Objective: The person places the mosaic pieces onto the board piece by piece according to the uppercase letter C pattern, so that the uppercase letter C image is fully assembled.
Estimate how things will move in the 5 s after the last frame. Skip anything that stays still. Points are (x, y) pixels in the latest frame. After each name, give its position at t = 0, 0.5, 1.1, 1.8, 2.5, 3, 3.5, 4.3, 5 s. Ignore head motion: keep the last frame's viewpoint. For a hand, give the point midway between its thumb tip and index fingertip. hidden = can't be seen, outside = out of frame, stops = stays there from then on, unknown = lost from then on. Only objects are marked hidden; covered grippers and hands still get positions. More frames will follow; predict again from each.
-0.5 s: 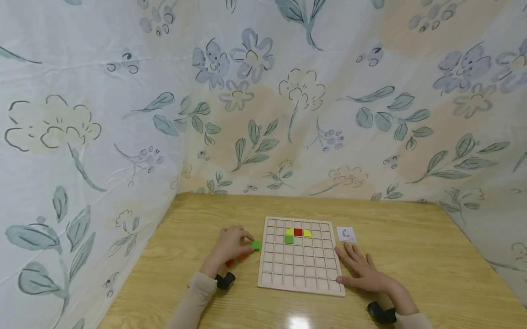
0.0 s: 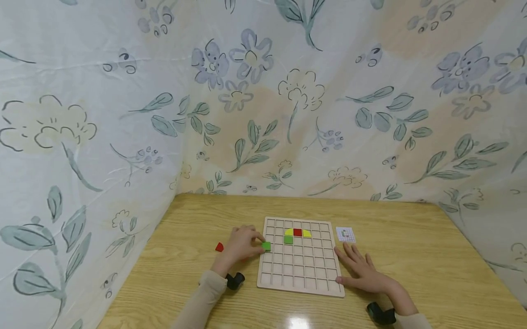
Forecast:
green square mosaic piece: (267, 247) (277, 247) (287, 248) stops
left hand: (267, 248) (278, 248) (288, 249) (290, 251) (280, 249) (266, 249) (249, 248) (232, 263) (229, 265)

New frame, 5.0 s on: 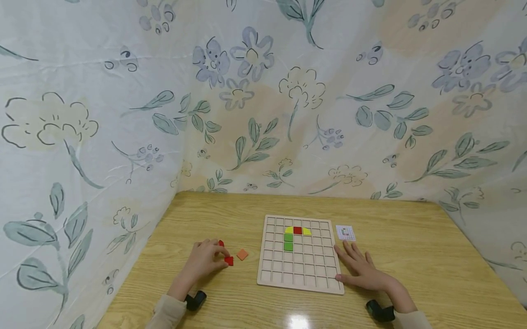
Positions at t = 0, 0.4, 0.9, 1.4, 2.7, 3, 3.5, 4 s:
red quarter-circle mosaic piece: (229, 260) (229, 261) (235, 259) (246, 259) (272, 257) (280, 255) (287, 256) (289, 256)
left hand: (230, 263) (232, 264) (238, 262) (250, 262) (277, 260) (284, 259) (292, 259) (294, 258)

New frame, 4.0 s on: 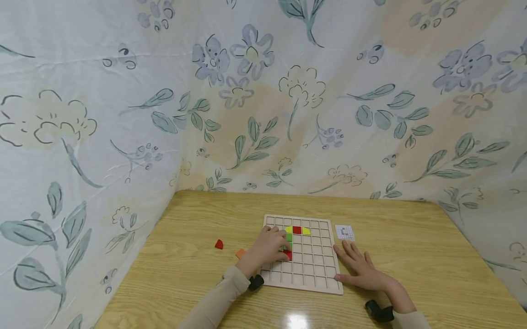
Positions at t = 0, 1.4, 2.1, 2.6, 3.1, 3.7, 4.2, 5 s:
orange square mosaic piece: (241, 254) (241, 254) (241, 254) (241, 253) (244, 250) (256, 244) (269, 247) (288, 251)
left hand: (293, 257) (267, 247) (248, 252) (243, 253) (245, 251) (257, 247) (269, 248) (289, 253)

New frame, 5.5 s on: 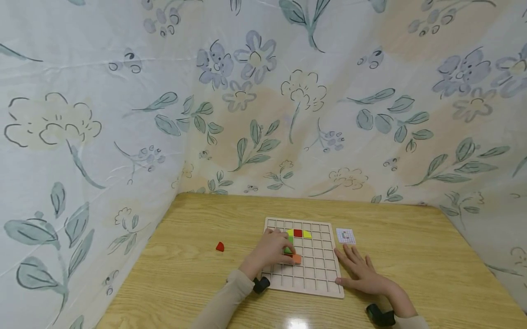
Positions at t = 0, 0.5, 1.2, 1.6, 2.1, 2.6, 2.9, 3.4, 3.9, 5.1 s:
left hand: (298, 262) (299, 263) (300, 261) (296, 259) (283, 254) (263, 250) (250, 248) (234, 247) (228, 246) (229, 245)

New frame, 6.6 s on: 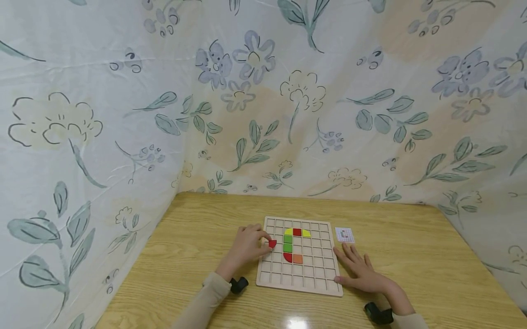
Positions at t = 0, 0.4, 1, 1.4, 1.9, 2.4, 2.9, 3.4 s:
red quarter-circle mosaic piece: (273, 244) (283, 247) (299, 252) (306, 256) stops
left hand: (273, 247) (283, 250) (300, 256) (308, 259) stops

